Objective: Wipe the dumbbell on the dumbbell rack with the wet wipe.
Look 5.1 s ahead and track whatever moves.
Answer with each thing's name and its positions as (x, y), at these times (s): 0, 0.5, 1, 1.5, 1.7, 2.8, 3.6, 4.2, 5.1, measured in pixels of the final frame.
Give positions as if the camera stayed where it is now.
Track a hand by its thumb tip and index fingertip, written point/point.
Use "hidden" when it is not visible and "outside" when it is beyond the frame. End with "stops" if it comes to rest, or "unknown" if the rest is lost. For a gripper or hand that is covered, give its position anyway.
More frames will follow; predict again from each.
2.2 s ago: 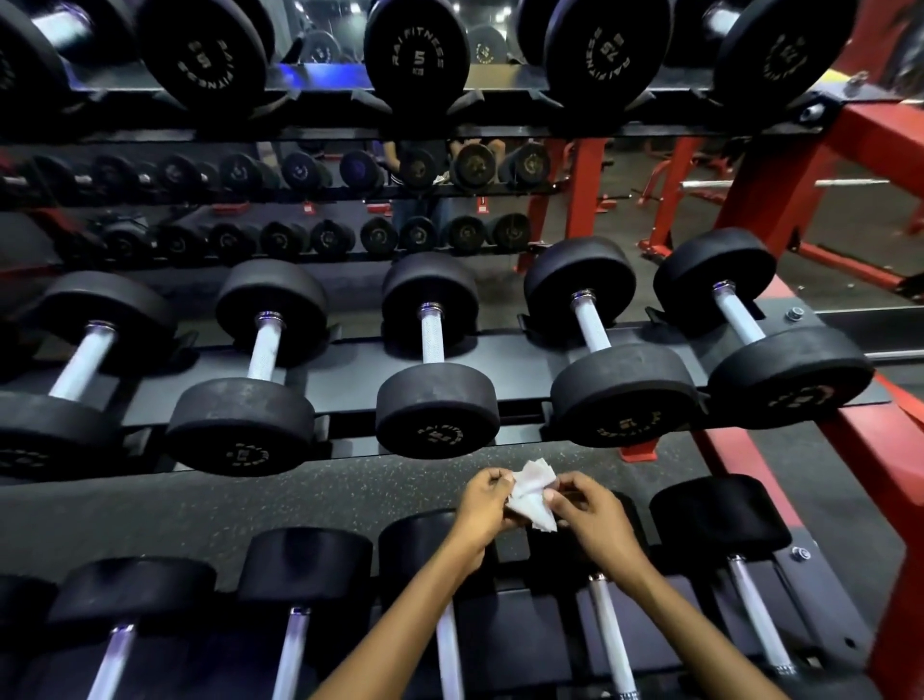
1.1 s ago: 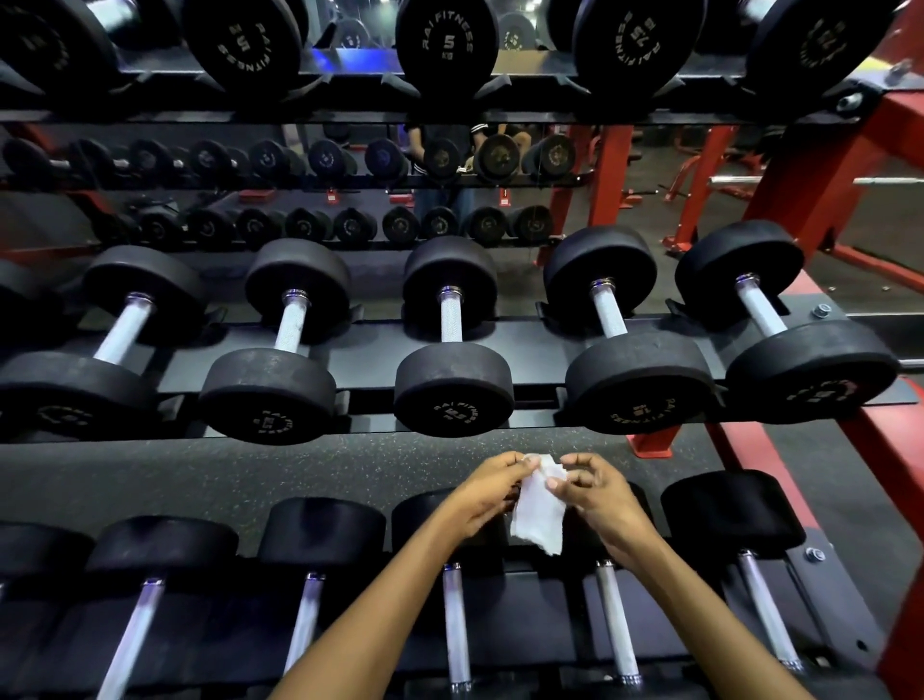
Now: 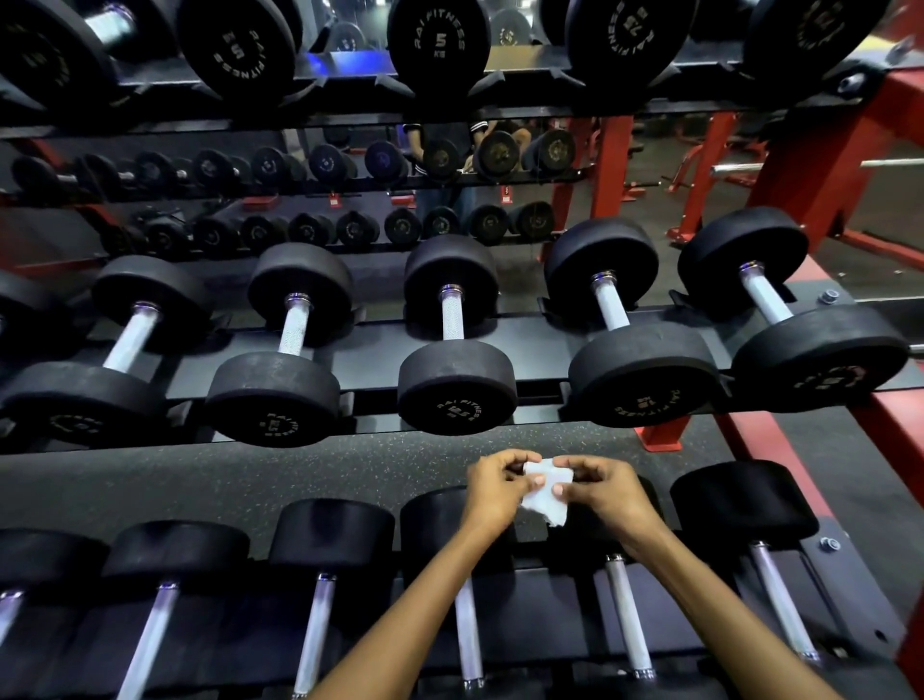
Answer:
white wet wipe: (547, 491) (552, 488) (548, 491) (553, 500) (568, 515) (657, 660) (649, 658) (644, 655) (637, 652)
left hand: (540, 483)/(543, 461) (547, 481)/(547, 475) (529, 499)/(540, 482) (547, 502)/(538, 475) (522, 501)/(501, 478) (492, 529)/(473, 491) (495, 534)/(474, 494) (494, 525)/(480, 483) (501, 525)/(469, 494)
right hand: (553, 493)/(551, 467) (561, 472)/(556, 474) (559, 492)/(551, 484) (555, 495)/(551, 490) (572, 520)/(566, 516) (665, 656)/(650, 664) (645, 659)/(653, 658) (616, 658)/(630, 674) (644, 653)/(630, 663)

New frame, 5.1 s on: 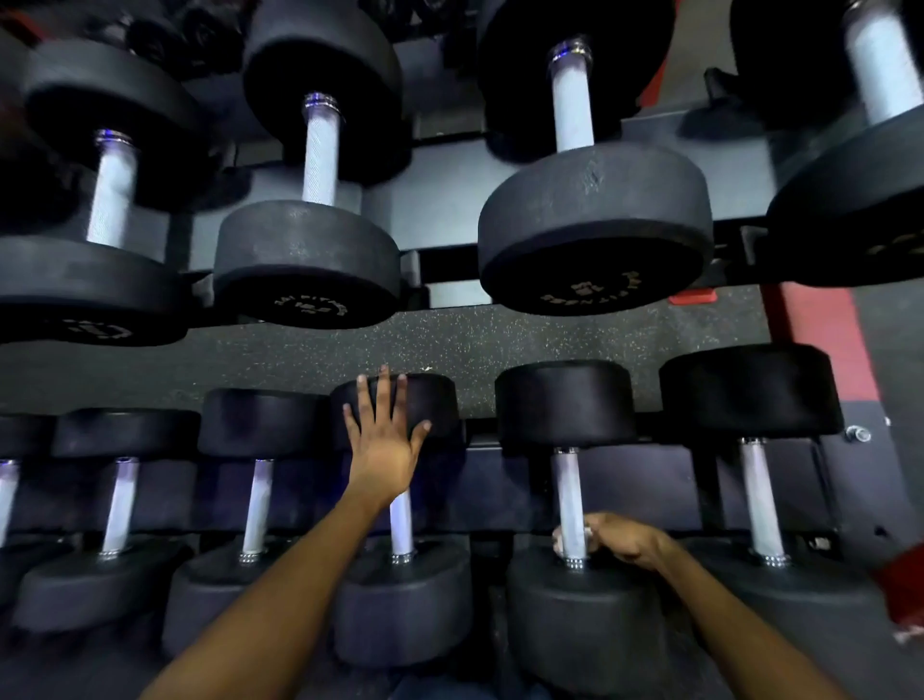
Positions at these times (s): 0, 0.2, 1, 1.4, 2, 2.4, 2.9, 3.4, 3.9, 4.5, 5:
white wet wipe: (575, 541) (566, 543) (587, 463) (585, 461) (579, 539) (578, 541) (562, 463) hidden hidden (596, 529) (585, 535)
left hand: (427, 422)/(400, 383) (428, 422)/(399, 381) (432, 420)/(376, 376) stops
right hand: (582, 543)/(564, 551) (584, 541)/(559, 543) (582, 472)/(581, 480) (592, 478)/(585, 485) (572, 525)/(578, 537) (576, 532)/(566, 518) (584, 494)/(575, 497) (560, 565)/(583, 551) (551, 490)/(546, 477) (610, 536)/(592, 543) (583, 504)/(566, 504)

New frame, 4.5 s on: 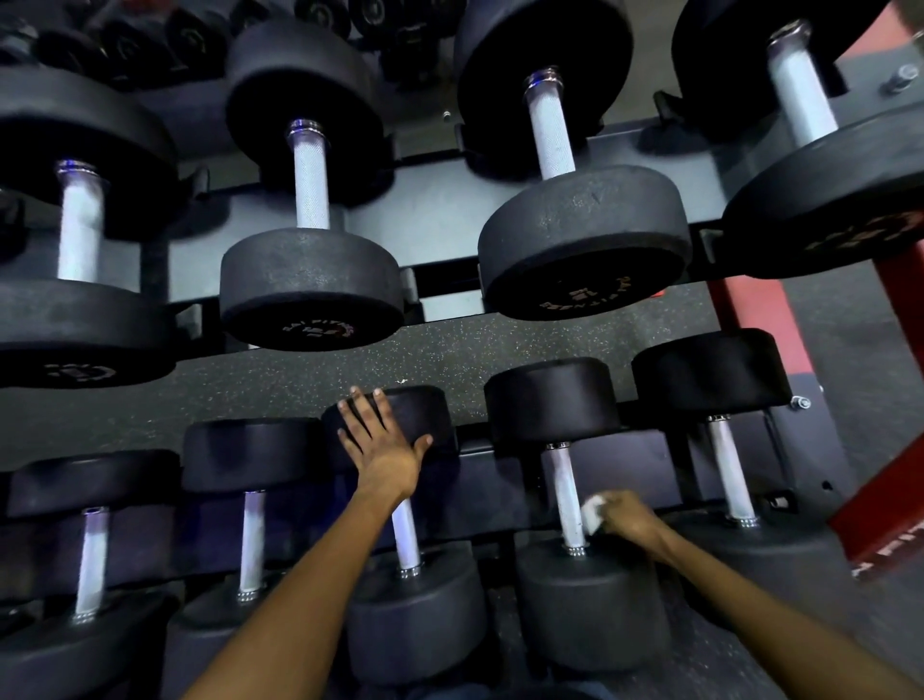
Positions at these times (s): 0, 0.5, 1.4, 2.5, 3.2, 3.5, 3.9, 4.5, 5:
white wet wipe: (592, 514) (584, 521) hidden (575, 451) (583, 455) (587, 457) (592, 459) (545, 457) (570, 452)
right hand: (605, 519)/(591, 528) (578, 493)/(563, 494) (527, 457)/(544, 445) (576, 453)/(567, 460) (526, 492)/(552, 493) (569, 476)/(571, 478) (604, 455)/(598, 456) (575, 443)/(558, 446) (565, 452)/(551, 455)

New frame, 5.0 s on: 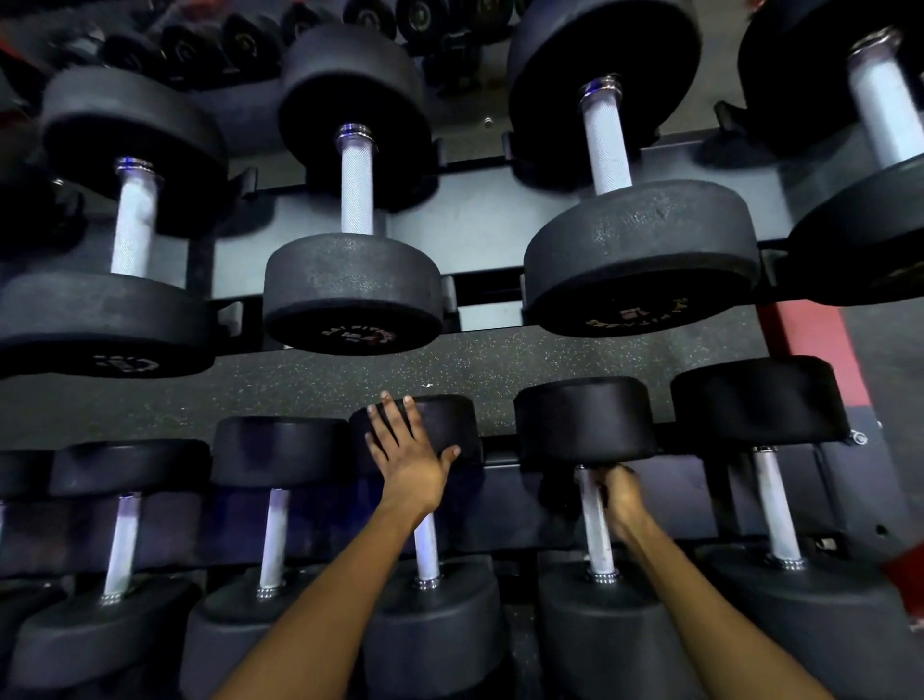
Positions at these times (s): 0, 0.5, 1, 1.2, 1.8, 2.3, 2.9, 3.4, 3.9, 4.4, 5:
white wet wipe: (601, 473) (609, 478) (617, 482) (616, 542) (621, 559) (687, 521) (824, 521) (805, 546) (805, 551) (805, 555) (789, 549)
left hand: (456, 440)/(398, 398) (456, 440)/(399, 398) (456, 441)/(400, 399) (457, 441)/(400, 399) (456, 456)/(421, 409) (610, 467)/(593, 420) (656, 433)/(626, 386) (625, 440)/(605, 392) stops
right hand: (595, 472)/(581, 474) (541, 491)/(581, 473) (613, 499)/(609, 492) (620, 540)/(610, 551) (629, 545)/(633, 559) (702, 526)/(686, 507) (834, 531)/(819, 512) (815, 547)/(795, 548) (807, 547)/(799, 553) (813, 556)/(812, 567) (771, 547)/(771, 538)

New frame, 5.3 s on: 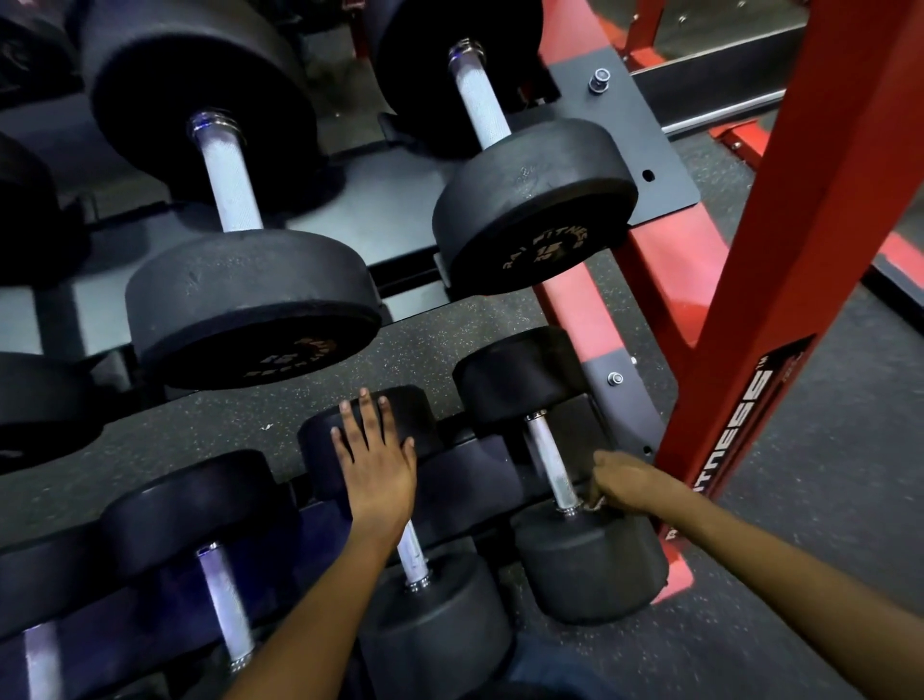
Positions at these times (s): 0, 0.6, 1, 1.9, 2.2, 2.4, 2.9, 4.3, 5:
white wet wipe: (565, 496) (554, 495) (552, 499) (556, 425) (554, 421) (571, 476) (556, 479) hidden hidden
right hand: (599, 489)/(598, 482) (568, 488)/(558, 494) (565, 497)/(556, 501) (561, 438)/(555, 446) (559, 432)/(563, 438) (577, 479)/(579, 487) (558, 473)/(552, 471) (559, 495)/(556, 490) (548, 502)/(546, 497)

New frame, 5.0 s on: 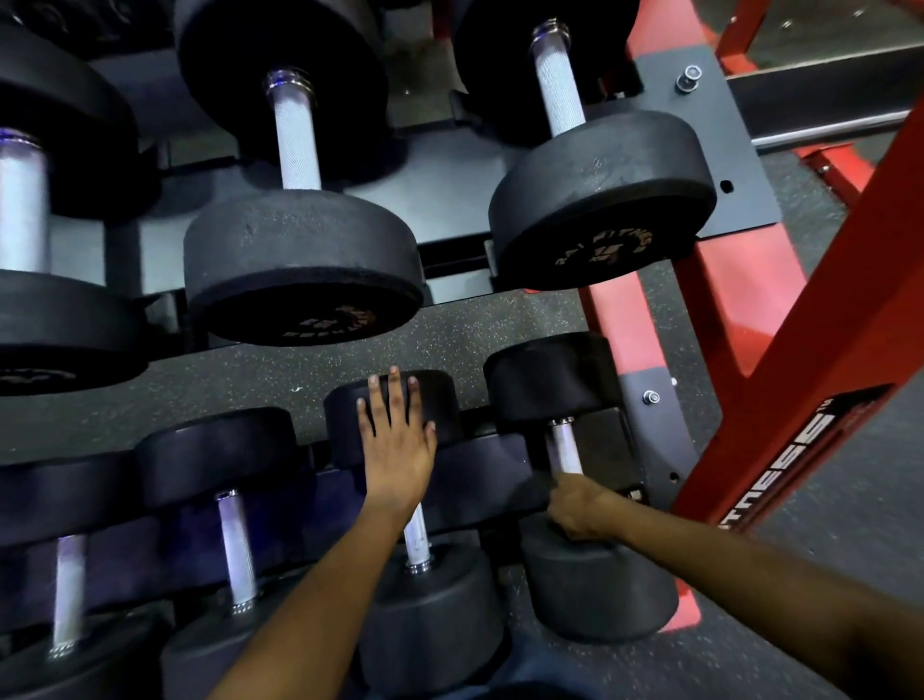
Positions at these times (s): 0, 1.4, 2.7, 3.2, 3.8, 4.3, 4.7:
white wet wipe: hidden (584, 453) (557, 426) (548, 431) (551, 434) stops
right hand: (562, 512)/(559, 506) (589, 480)/(587, 487) (546, 441)/(541, 429) (560, 437)/(550, 425) (565, 444)/(550, 440) (586, 445)/(570, 433) (540, 443)/(573, 432)

